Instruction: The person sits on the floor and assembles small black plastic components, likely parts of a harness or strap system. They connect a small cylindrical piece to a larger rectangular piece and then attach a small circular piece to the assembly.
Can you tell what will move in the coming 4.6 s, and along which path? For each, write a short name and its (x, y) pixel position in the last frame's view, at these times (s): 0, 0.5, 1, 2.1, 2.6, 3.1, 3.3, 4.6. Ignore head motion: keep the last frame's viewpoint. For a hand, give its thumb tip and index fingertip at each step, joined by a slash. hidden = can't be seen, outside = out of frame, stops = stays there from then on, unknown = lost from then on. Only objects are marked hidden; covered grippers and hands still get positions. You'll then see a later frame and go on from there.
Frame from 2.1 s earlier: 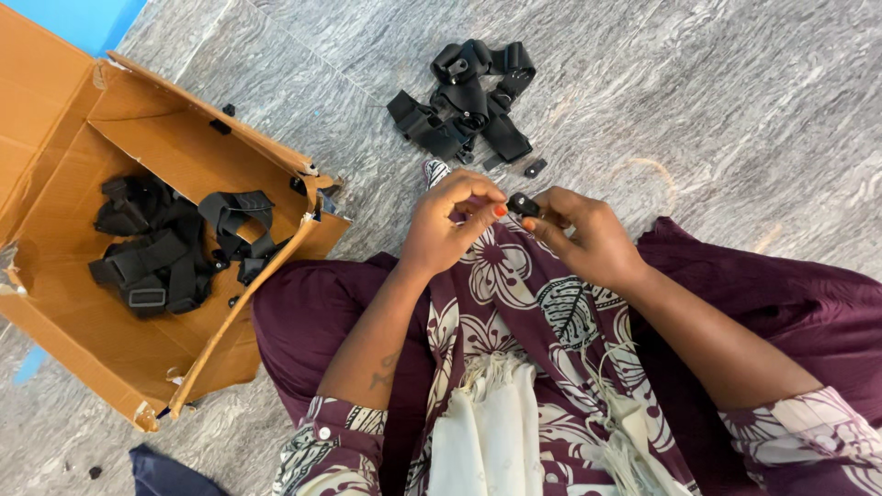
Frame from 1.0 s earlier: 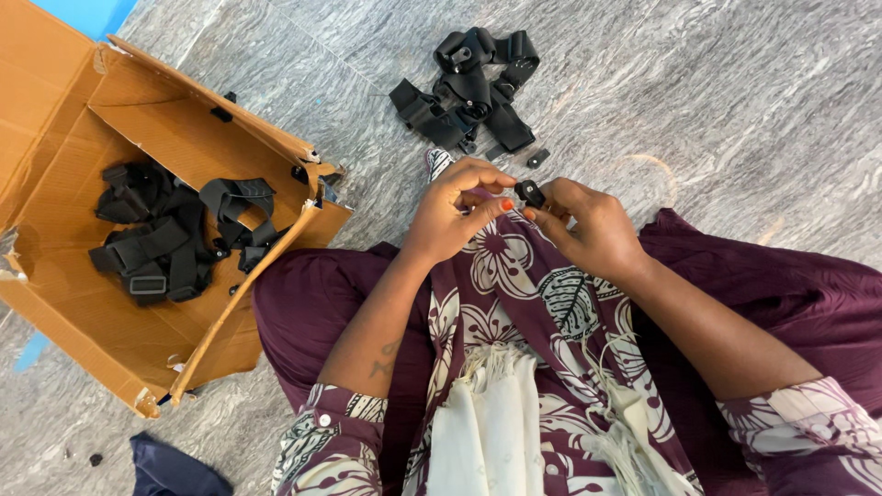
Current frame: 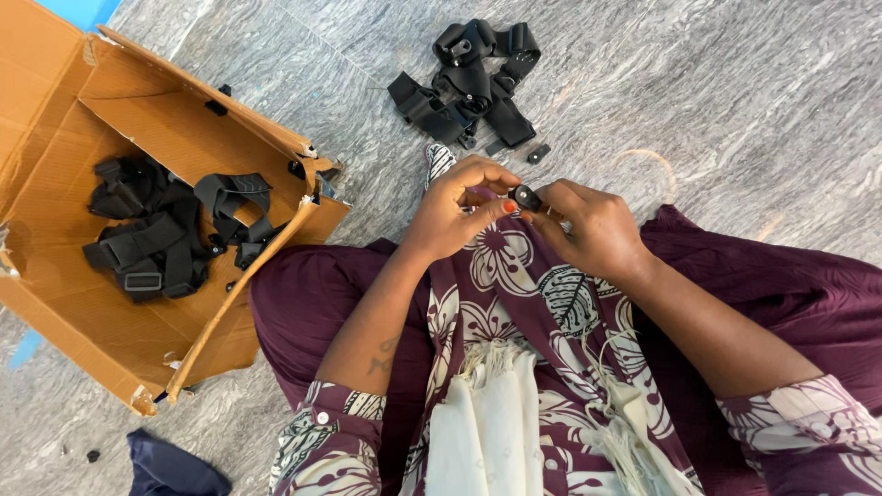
small black plastic clip with metal screw: (526, 198) (524, 199) (524, 201) (524, 191) (517, 190) (151, 158) hidden hidden
small black plastic clip with metal screw: (539, 153) (539, 153) (539, 153) (539, 153) (539, 153) (539, 153) (539, 153) (547, 196)
left hand: (512, 205)/(515, 187) (506, 186)/(505, 181) (516, 213)/(515, 181) (508, 193)/(525, 169) (511, 198)/(516, 177) (174, 170)/(162, 156) (136, 230)/(152, 187) (534, 211)/(541, 183)
right hand: (530, 219)/(543, 204) (531, 216)/(542, 200) (534, 220)/(540, 203) (530, 212)/(542, 197) (526, 212)/(537, 196) (552, 208)/(564, 185) (580, 199)/(590, 170) (549, 210)/(547, 186)

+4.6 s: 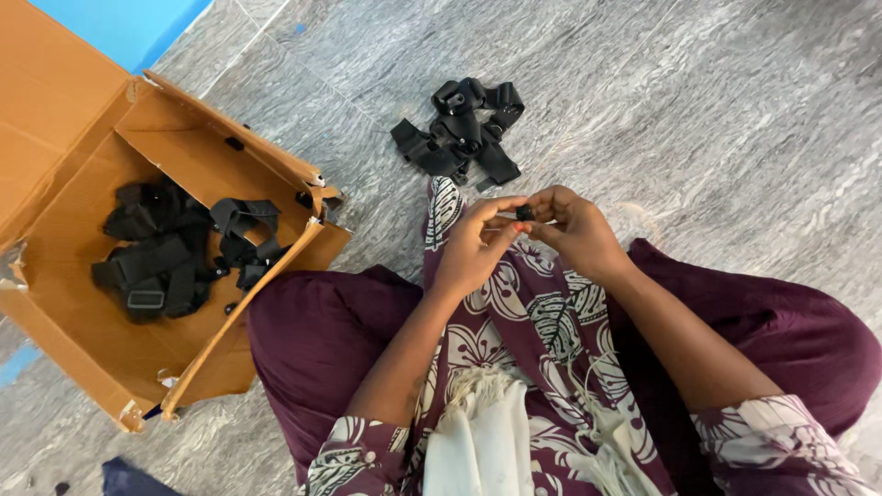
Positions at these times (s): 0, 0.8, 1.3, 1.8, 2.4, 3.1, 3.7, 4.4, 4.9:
left hand: (515, 226)/(520, 202) (504, 202)/(506, 201) (511, 216)/(512, 201) (509, 210)/(507, 196) (508, 203)/(510, 200) (504, 207)/(507, 201) (512, 199)/(512, 189) (515, 211)/(508, 191) (503, 209)/(512, 195)
right hand: (527, 226)/(525, 206) (512, 232)/(521, 208) (525, 230)/(527, 212) (521, 224)/(530, 210) (522, 229)/(528, 211) (521, 229)/(527, 213) (518, 223)/(532, 212) (519, 229)/(532, 216) (514, 236)/(530, 223)

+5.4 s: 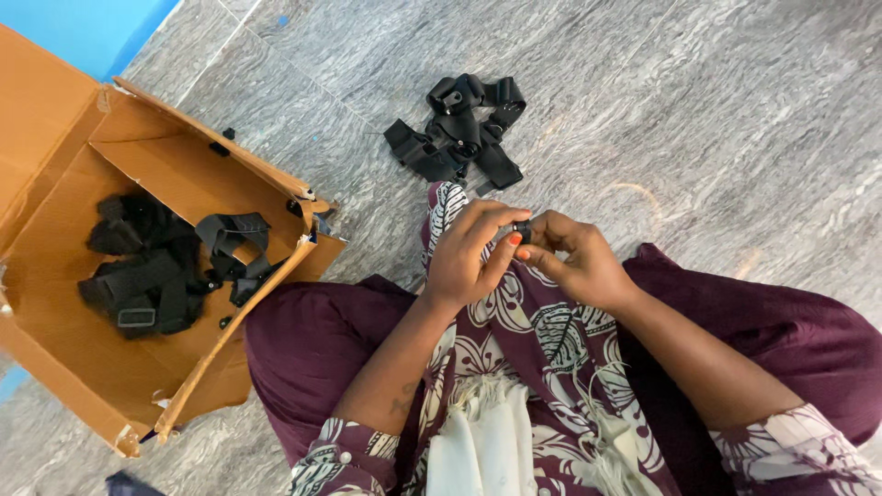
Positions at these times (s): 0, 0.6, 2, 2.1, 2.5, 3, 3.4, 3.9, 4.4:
small black plastic clip with metal screw: (522, 230) (525, 231) (521, 251) (528, 238) (524, 243) (516, 246) (523, 248) (525, 243) (517, 252)
left hand: (517, 236)/(522, 213) (516, 240)/(510, 228) (512, 244)/(514, 234) (516, 249)/(518, 230) (518, 243)/(521, 225) (510, 232)/(507, 221) (517, 254)/(512, 236) (517, 246)/(512, 227) (510, 238)/(510, 229)
right hand: (520, 254)/(531, 247) (521, 251)/(537, 249) (518, 269)/(535, 255) (524, 260)/(539, 258) (523, 265)/(533, 260) (518, 263)/(535, 259) (526, 265)/(531, 267) (522, 262)/(529, 262) (519, 272)/(534, 256)

